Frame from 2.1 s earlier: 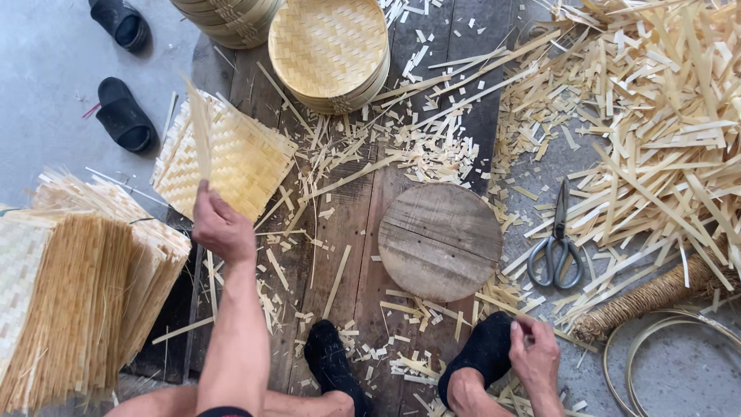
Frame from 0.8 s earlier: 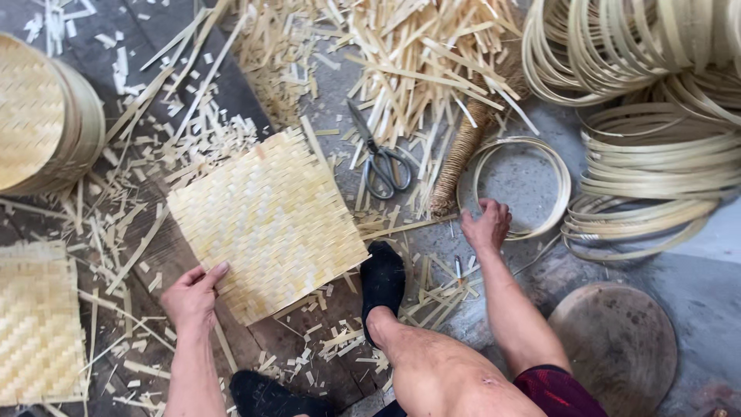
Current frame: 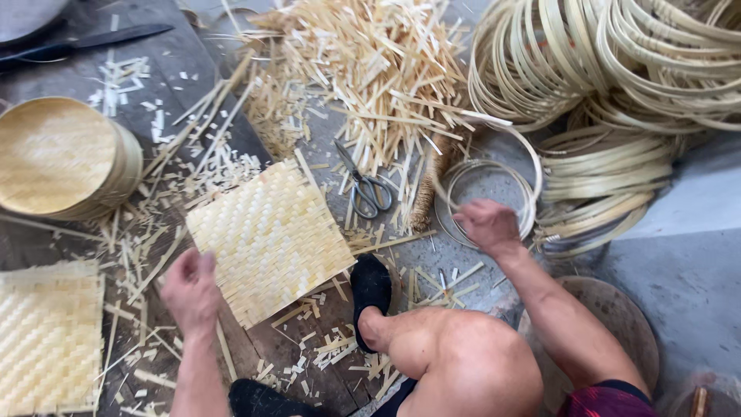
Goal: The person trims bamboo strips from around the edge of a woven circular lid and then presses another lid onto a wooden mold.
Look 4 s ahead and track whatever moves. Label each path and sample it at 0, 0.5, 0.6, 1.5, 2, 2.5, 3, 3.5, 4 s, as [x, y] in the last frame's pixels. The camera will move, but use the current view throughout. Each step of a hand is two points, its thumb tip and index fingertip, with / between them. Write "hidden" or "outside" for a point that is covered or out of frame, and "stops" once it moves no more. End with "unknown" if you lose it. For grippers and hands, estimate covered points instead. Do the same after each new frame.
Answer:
thin bamboo hoop: [484, 180] [335, 258] [334, 263] [237, 184] [285, 213] [271, 213] [294, 231] [285, 203] [298, 215]
left hand: [212, 254]/[191, 251] [241, 218]/[251, 209] [227, 222]/[253, 223] [109, 218]/[149, 211] [175, 201]/[195, 225] [170, 225]/[192, 225] [211, 203]/[224, 221] [203, 222]/[219, 219] [258, 246]/[249, 236]
right hand: [455, 214]/[463, 216] [269, 224]/[249, 189] [255, 224]/[256, 202] [322, 95]/[304, 110] [330, 121]/[334, 143] [338, 130]/[322, 155] [337, 150]/[346, 184] [342, 145]/[335, 165] [342, 189]/[342, 175]

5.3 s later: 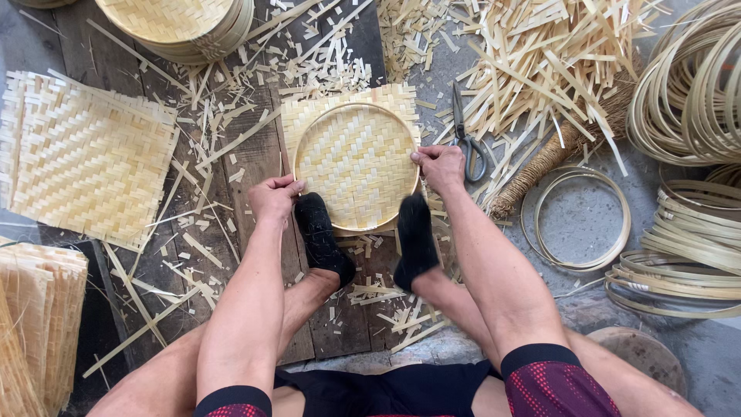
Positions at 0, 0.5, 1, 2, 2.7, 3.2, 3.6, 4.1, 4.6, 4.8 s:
woven bamboo mat: [354, 162] [357, 158] [367, 160] [362, 169] [357, 176] [364, 160] [356, 191] [370, 201] [359, 199] [359, 201]
thin bamboo hoop: [357, 168] [360, 173] [371, 175] [362, 177] [356, 182] [361, 158] [348, 189] [358, 204] [351, 202] [351, 201]
round wooden mold: hidden hidden hidden hidden hidden [359, 166] [347, 187] [359, 200] [354, 200] [353, 199]
metal scissors: [464, 141] [464, 141] [464, 141] [464, 141] [464, 141] [464, 141] [464, 141] [483, 170] [464, 180] [441, 173]
left hand: [302, 182]/[296, 178] [330, 144]/[311, 120] [355, 114]/[355, 112] [354, 113]/[349, 123] [351, 111]/[342, 136] [364, 137]/[354, 109] [340, 253]/[346, 242] [392, 212]/[342, 160] [378, 231]/[356, 166] [397, 207]/[339, 167]
right hand: [414, 157]/[420, 150] [357, 256]/[337, 183] [364, 230]/[346, 196] [365, 112]/[373, 107] [385, 112]/[390, 141] [529, 129]/[544, 132] [460, 189]/[463, 185] [463, 204]/[467, 201] [431, 213]/[448, 192] [420, 203]/[440, 188]

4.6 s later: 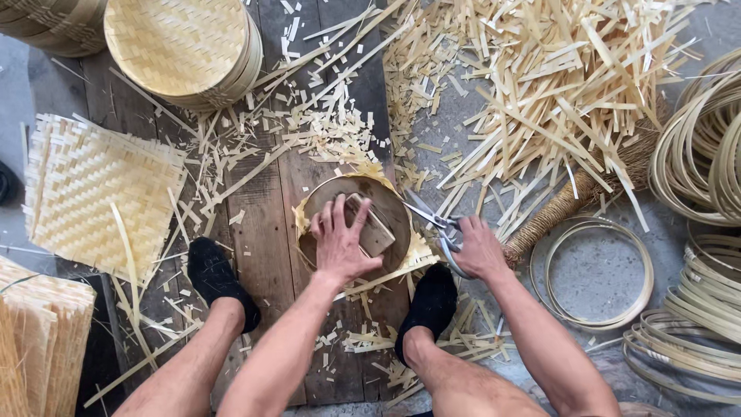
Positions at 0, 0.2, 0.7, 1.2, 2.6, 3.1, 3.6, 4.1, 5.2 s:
woven bamboo mat: [359, 229] [358, 231] [359, 238] [357, 240] [361, 241] [360, 242] [363, 238] [360, 239] [364, 245]
thin bamboo hoop: [354, 229] [355, 229] [358, 235] [357, 234] [364, 244] [362, 243] [363, 241] [360, 243] [363, 249]
round wooden mold: [357, 228] [356, 228] [359, 234] [357, 233] [364, 241] [363, 243] stops
metal scissors: [443, 227] [425, 216] [432, 210] [447, 202] [445, 214] [434, 211] [439, 212] [415, 204] [425, 216]
left hand: [381, 259]/[358, 196] [400, 236]/[343, 197] [397, 250]/[363, 199] [385, 268]/[377, 205] [385, 275]/[363, 204] [369, 287]/[379, 211] [366, 221]/[314, 162] [359, 222]/[325, 170] [367, 290]/[364, 211]
right hand: [436, 243]/[457, 222] [428, 231]/[450, 217] [443, 219]/[452, 212] [450, 212]/[464, 214] [441, 231]/[465, 211] [442, 220]/[457, 208] [444, 225]/[451, 215] [427, 211]/[439, 198] [433, 223]/[448, 216]

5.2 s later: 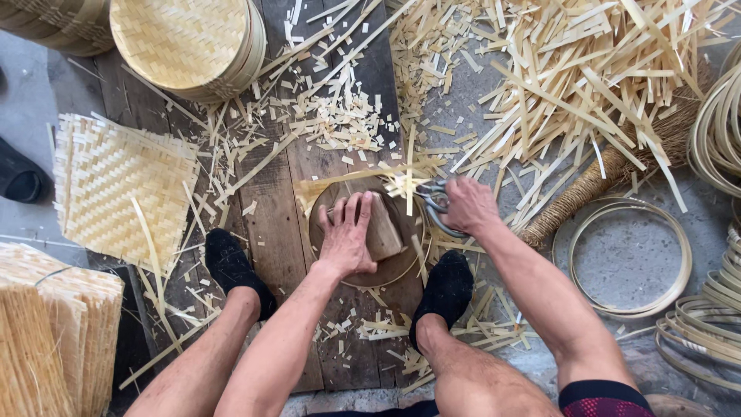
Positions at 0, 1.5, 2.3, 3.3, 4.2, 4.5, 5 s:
metal scissors: [428, 195] [448, 199] [423, 189] [439, 202] [485, 172] stops
left hand: [373, 270]/[367, 192] [392, 233]/[345, 189] [391, 268]/[386, 210] [390, 269]/[389, 208] [377, 185]/[377, 178] [389, 184]/[385, 179] [395, 188]/[391, 180]
right hand: [441, 203]/[457, 195] [457, 202]/[464, 196] [446, 200]/[454, 188] [454, 219]/[472, 201] [419, 189]/[422, 195] [408, 198]/[411, 192] [433, 181]/[442, 172]

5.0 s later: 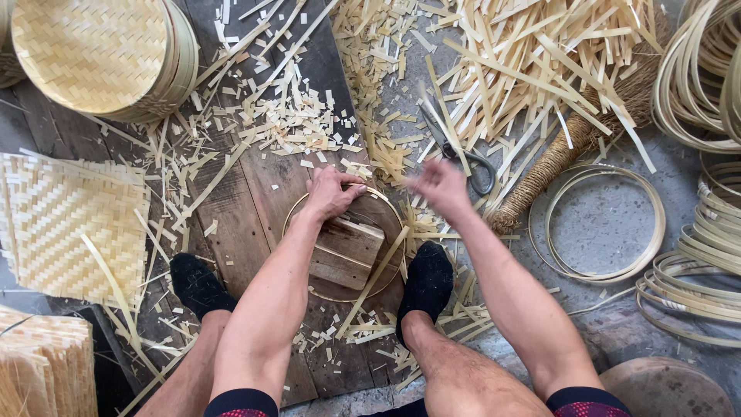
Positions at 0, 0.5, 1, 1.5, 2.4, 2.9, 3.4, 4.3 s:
woven bamboo mat: hidden hidden hidden hidden [310, 211] [237, 243] [305, 221] [280, 136]
thin bamboo hoop: [344, 243] [345, 247] [342, 258] [338, 234] [324, 224] [236, 245] [303, 222] [277, 138]
round wooden mold: [345, 249] [345, 249] [341, 258] [338, 232] [342, 220] [392, 223] [345, 220] [345, 220]
left hand: [365, 191]/[360, 183] [364, 192]/[359, 186] [289, 244]/[285, 242] [312, 272]/[319, 270] [290, 255]/[288, 221] [143, 236]/[173, 269] [227, 196]/[242, 199] [263, 212]/[274, 197]
right hand: [403, 181]/[411, 169] [394, 216]/[397, 211] [393, 249]/[399, 252] [394, 250]/[392, 249] [332, 262]/[381, 182] [433, 236]/[403, 217] [405, 241]/[399, 249] [404, 260]/[405, 259]

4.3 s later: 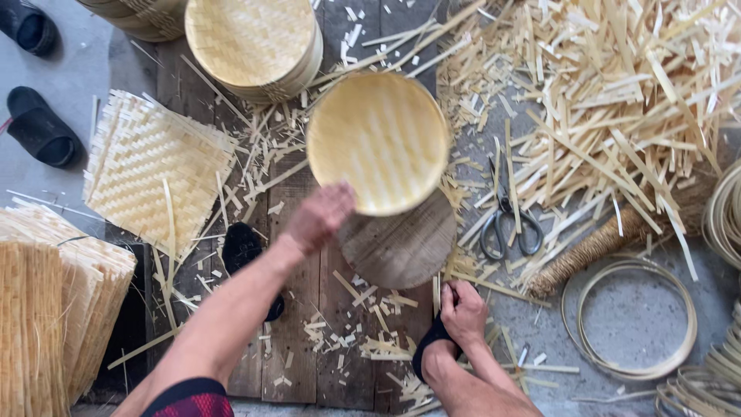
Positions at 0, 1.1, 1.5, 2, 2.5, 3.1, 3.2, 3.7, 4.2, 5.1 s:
woven bamboo mat: [377, 144] [245, 29] [251, 40] stops
thin bamboo hoop: [377, 144] [244, 29] [251, 40] stops
woven bamboo mat: [162, 174] [162, 174] [157, 173] [130, 175] [392, 235] [405, 229] [405, 229] [404, 223] [410, 218] [415, 240]
thin bamboo hoop: hidden hidden hidden hidden hidden hidden hidden [651, 312] [651, 312] [685, 289]
loose bamboo strip: hidden hidden hidden hidden [476, 222] [490, 208] [489, 208] [491, 204] [603, 201] hidden
left hand: [338, 203]/[351, 193] [263, 106]/[249, 80] [215, 214]/[175, 199] [84, 178]/[76, 169] [393, 303]/[406, 286] [351, 231]/[343, 226] [350, 231]/[344, 228] [397, 289]/[416, 250] [399, 288]/[415, 249] [420, 268]/[409, 234]
right hand: [447, 285]/[447, 285] [443, 288]/[445, 287] [442, 290]/[444, 287] [438, 290]/[440, 285] [479, 245]/[459, 244] [463, 243]/[466, 241] [463, 243]/[466, 242] [463, 240]/[466, 239] [591, 225]/[595, 228] [628, 339]/[619, 325]

